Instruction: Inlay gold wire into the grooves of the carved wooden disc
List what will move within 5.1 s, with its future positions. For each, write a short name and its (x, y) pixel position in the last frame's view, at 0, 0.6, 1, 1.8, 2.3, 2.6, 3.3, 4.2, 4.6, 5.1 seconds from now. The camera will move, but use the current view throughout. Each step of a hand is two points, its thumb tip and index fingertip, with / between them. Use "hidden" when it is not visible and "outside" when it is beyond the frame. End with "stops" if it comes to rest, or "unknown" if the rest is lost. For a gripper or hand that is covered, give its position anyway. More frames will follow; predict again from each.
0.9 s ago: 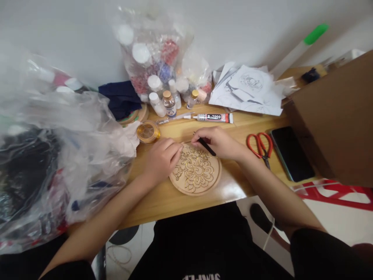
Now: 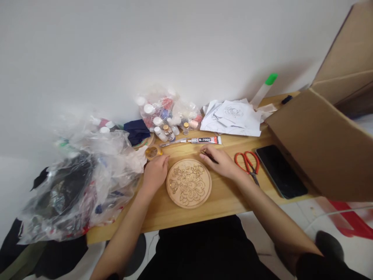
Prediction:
black tweezers: (210, 156) (209, 158) (208, 158) (205, 163) stops
B-7000 glue tube: (205, 140) (205, 140) (208, 140) (220, 147) (225, 144) (224, 144) (206, 149) (208, 144) stops
left hand: (166, 159)/(169, 159) (171, 159)/(171, 158) (200, 139)/(199, 141) (211, 152)/(216, 144) (188, 143)/(182, 152) (177, 158)/(177, 162) (174, 157)/(176, 159) (177, 159)/(177, 162) stops
right hand: (202, 155)/(201, 153) (202, 162)/(198, 155) (207, 161)/(199, 153) (231, 131)/(213, 141) (232, 132)/(222, 140) (231, 130)/(220, 142) (202, 135)/(202, 144) (211, 129)/(206, 142) (210, 129)/(201, 141) (207, 130)/(202, 144)

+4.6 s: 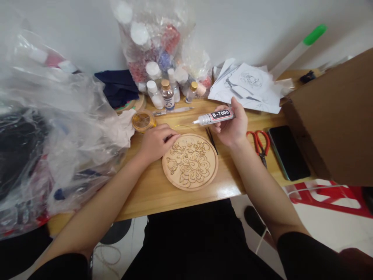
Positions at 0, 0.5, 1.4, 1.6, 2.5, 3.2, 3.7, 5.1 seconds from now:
B-7000 glue tube: (219, 116) (219, 117) (219, 118) (218, 118) (209, 125) (203, 128) stops
right hand: (231, 92)/(215, 110) (228, 93)/(217, 114) (231, 91)/(216, 114) (233, 91)/(215, 115) (212, 106)/(206, 122) (204, 111)/(203, 127) (201, 110)/(200, 128) (204, 112)/(201, 127)

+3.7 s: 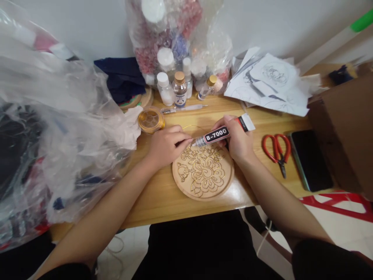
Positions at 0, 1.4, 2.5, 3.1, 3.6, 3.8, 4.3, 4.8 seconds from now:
right hand: (223, 112)/(218, 132) (224, 114)/(219, 131) (229, 114)/(225, 129) (227, 115)/(220, 130) stops

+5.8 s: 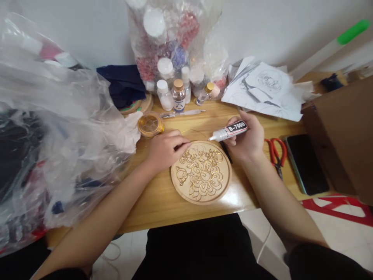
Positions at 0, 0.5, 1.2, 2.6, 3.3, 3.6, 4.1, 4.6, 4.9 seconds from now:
B-7000 glue tube: (233, 129) (239, 125) (243, 121) (215, 131) (214, 132) (214, 132) (225, 134) (210, 137) (206, 134)
small white glue cap: hidden hidden hidden (182, 143) (182, 143) (182, 144) (185, 151) (170, 144) (172, 144)
left hand: (190, 144)/(189, 145) (187, 139)/(190, 139) (179, 136)/(188, 129) (192, 140)/(181, 149) (190, 145)/(183, 150) (190, 145)/(181, 150) (194, 152)/(181, 155) (197, 150)/(192, 134) (192, 142)/(192, 134)
right hand: (239, 109)/(232, 125) (247, 102)/(239, 120) (251, 99)/(243, 120) (221, 120)/(216, 126) (220, 121)/(215, 127) (220, 121)/(214, 128) (226, 124)/(223, 132) (221, 131)/(207, 133) (203, 146)/(202, 125)

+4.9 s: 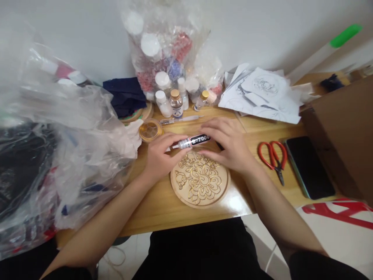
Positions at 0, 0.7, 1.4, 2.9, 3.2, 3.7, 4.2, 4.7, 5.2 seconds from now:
B-7000 glue tube: (198, 140) (224, 127) (221, 130) stops
small white glue cap: (168, 149) (197, 119) stops
thin gold wire: (191, 136) (191, 136) hidden (192, 148) stops
left hand: (189, 147)/(188, 139) (176, 143)/(186, 138) (184, 143)/(185, 140) (190, 151)/(191, 151) (188, 149)/(190, 149) (190, 152)/(191, 152) (190, 151)/(190, 152) (190, 151)/(189, 154) (188, 151)/(188, 155)
right hand: (199, 150)/(198, 131) (219, 129)/(219, 123) (202, 134)/(203, 137) (196, 150)/(196, 152) (197, 150)/(200, 153) (196, 152)/(196, 154) stops

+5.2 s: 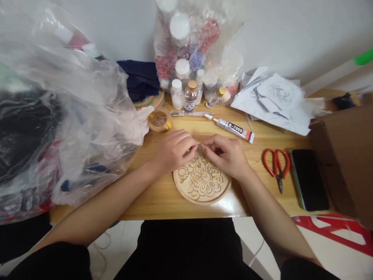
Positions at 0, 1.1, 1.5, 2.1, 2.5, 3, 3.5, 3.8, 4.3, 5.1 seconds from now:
black tweezers: hidden (232, 151) (223, 135) (205, 141) (204, 141) (205, 141) (204, 141) (204, 141) (213, 145) (205, 141)
thin gold wire: (200, 144) (195, 136) (197, 134) (199, 137) stops
left hand: (197, 145)/(195, 149) (193, 130)/(187, 131) (197, 135)/(193, 134) (199, 141)/(201, 135) (199, 143)/(203, 138) stops
right hand: (203, 148)/(204, 150) (223, 142)/(225, 142) (222, 130)/(223, 136) (205, 144)/(202, 143) stops

